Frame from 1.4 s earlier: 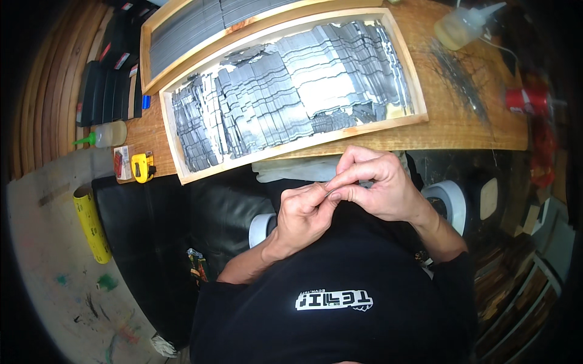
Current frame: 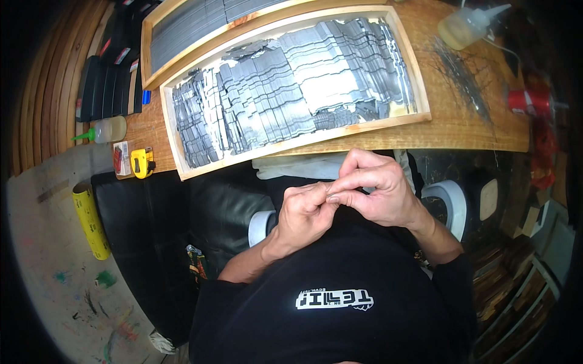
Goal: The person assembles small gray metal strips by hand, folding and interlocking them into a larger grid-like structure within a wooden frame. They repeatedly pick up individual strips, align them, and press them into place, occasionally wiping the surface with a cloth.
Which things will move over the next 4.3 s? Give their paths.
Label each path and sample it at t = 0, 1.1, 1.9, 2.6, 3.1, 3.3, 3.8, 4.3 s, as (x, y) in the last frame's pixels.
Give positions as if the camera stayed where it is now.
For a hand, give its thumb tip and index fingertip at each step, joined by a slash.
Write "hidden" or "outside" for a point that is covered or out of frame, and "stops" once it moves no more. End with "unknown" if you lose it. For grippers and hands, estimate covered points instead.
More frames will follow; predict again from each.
wide stack of gray metal strips: (328, 194) (342, 186) (361, 184) (372, 194) (363, 184) (363, 193) (382, 148) (357, 197)
left hand: (340, 193)/(343, 185) (331, 174)/(349, 170) (372, 206)/(372, 173) (380, 176)/(383, 168) (371, 173)/(373, 173) (374, 182)/(377, 181) (377, 155)/(388, 142) (365, 183)/(372, 181)
right hand: (335, 199)/(329, 189) (352, 197)/(366, 187) (363, 204)/(378, 202) (367, 224)/(386, 222) (360, 220)/(378, 215) (380, 192)/(383, 187) (381, 157)/(381, 148) (360, 173)/(350, 169)

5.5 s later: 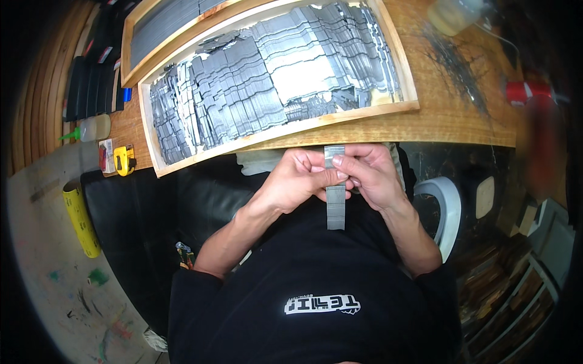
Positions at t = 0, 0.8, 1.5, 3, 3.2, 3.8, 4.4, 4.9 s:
left hand: (343, 174)/(350, 171) (260, 85)/(217, 26) (253, 50)/(239, 17) (196, 25)/(198, 18) (150, 64)/(151, 55) (178, 148)/(170, 149) (201, 150)/(181, 151) (200, 149)/(180, 151)
right hand: (337, 159)/(329, 159) (215, 72)/(201, 57) outside outside (209, 18)/(218, 21) (198, 59)/(202, 58) (173, 87)/(185, 83) (173, 89)/(181, 78)

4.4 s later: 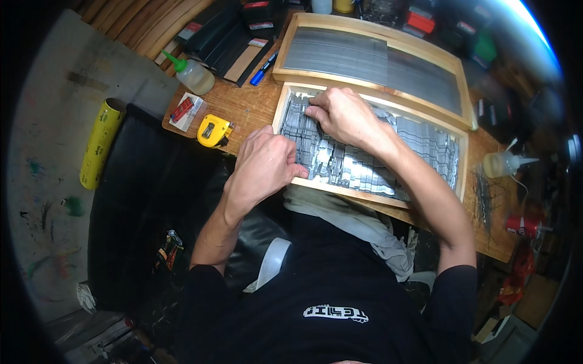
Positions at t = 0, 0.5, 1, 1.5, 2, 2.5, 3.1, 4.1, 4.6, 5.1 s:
narrow stack of gray metal strips: hidden hidden (301, 150) (266, 134) (268, 143) (287, 136) (329, 170) (355, 194) (371, 194) (324, 205)
thin gray metal strip: hidden hidden hidden hidden hidden (317, 114) (331, 170) (345, 199) (355, 226) (292, 215)
left hand: (306, 176)/(287, 165) (305, 174)/(287, 164) (305, 129)/(308, 125) (257, 113)/(263, 110) (262, 122)/(269, 120) (283, 115)/(292, 113) (331, 146)/(337, 146) (327, 162)/(341, 167) (323, 225)/(333, 210) (285, 191)/(299, 179)
right hand: (311, 110)/(318, 113) (306, 110)/(313, 105) (297, 102)/(301, 106) (311, 138)/(316, 129) (319, 115)/(316, 106) (313, 94)/(314, 96) (324, 125)/(324, 133) (361, 232)/(360, 225) (382, 224)/(381, 221) (343, 242)/(341, 235)

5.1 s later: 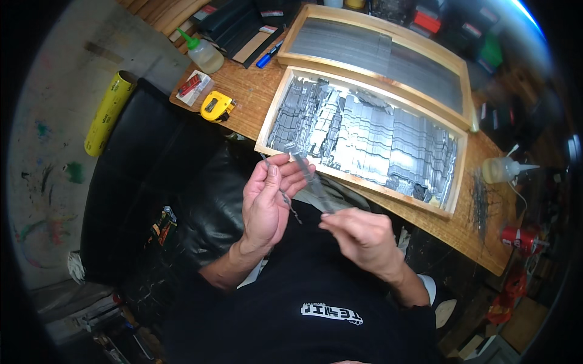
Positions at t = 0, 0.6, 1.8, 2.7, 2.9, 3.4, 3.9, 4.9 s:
narrow stack of gray metal strips: (313, 184) (288, 188) (293, 181) (294, 194) (315, 175) (306, 160) (319, 199) (338, 219)
thin gray metal strip: hidden hidden hidden hidden (326, 123) (320, 124) (342, 201) hidden
left hand: (277, 166)/(292, 157) (266, 168)/(286, 158) (273, 166)/(282, 165) (295, 186)/(299, 183) (305, 184)/(306, 178) (299, 173)/(301, 172) (322, 180)/(332, 180) (337, 209)/(344, 200)
right hand: (329, 224)/(327, 216) (313, 236)/(305, 229) (314, 226)/(310, 221) (341, 100)/(337, 96) (337, 92)/(333, 88) (323, 96)/(331, 96) (345, 158)/(346, 154) (338, 268)/(337, 256)

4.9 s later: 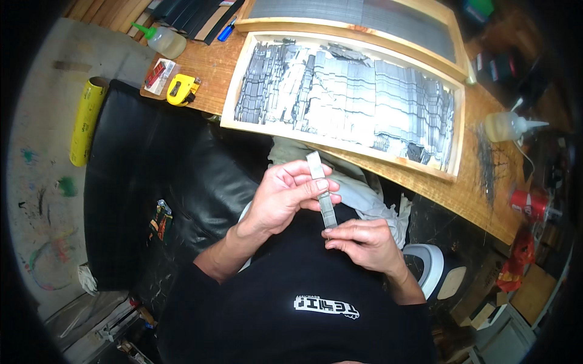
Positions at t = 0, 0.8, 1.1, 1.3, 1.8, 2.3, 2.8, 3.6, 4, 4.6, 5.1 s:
narrow stack of gray metal strips: (322, 191) (292, 186) (288, 183) (279, 177) (280, 178) (278, 180) (279, 183) (293, 188) (279, 180) (247, 162) (263, 178)
left hand: (320, 181)/(327, 169) (284, 168)/(293, 161) (287, 170)/(293, 163) (281, 168)/(285, 161) (281, 171)/(286, 164) (280, 172)/(284, 165) (277, 170)/(282, 164) (289, 167)/(300, 159) (269, 162)/(277, 151) (240, 154)/(249, 144) (263, 172)/(270, 163)
right hand: (330, 246)/(327, 233) (330, 87)/(339, 90) (351, 89)/(362, 95) (343, 89)/(354, 92) (306, 116)/(305, 116) (315, 115)/(313, 113) (304, 112)/(301, 108) (321, 225)/(317, 221) (313, 230)/(303, 219) (290, 210)/(283, 199) (275, 55)/(277, 53)

